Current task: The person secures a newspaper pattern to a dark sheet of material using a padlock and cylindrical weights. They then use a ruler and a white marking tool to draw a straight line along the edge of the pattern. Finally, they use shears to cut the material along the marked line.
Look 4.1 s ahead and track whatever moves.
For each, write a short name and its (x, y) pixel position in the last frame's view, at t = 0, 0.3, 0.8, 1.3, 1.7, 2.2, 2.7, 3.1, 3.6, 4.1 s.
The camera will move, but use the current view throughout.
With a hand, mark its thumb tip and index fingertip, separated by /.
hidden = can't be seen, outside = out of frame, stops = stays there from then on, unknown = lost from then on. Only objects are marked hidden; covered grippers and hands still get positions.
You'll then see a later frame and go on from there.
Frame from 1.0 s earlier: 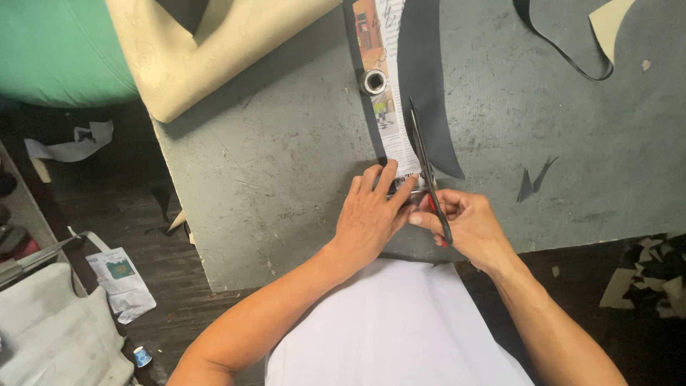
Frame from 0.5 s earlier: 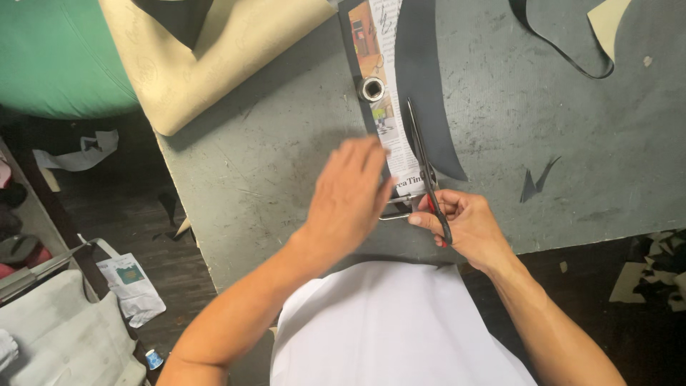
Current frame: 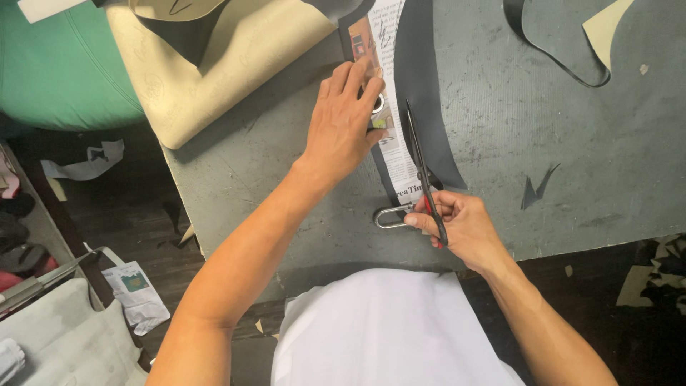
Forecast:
black shears with red and black handles: (422, 174) (420, 168) (416, 160) (411, 153) (407, 144) (401, 136) (398, 129) (396, 124) (392, 121) (391, 113)
left hand: (380, 136)/(383, 86) (382, 136)/(381, 87) (380, 139)/(384, 78) (380, 138)/(382, 77) (379, 140)/(377, 83) (377, 142)/(370, 94) (374, 118)/(371, 72) (387, 5)/outside outside unknown
right hand: (408, 219)/(415, 215) (404, 211)/(412, 208) (399, 201)/(405, 197) (390, 191)/(396, 190) (385, 181)/(392, 182) (379, 170)/(382, 169) (374, 160)/(378, 163) (372, 157)/(376, 160) (367, 150)/(371, 155) (364, 142)/(367, 149)

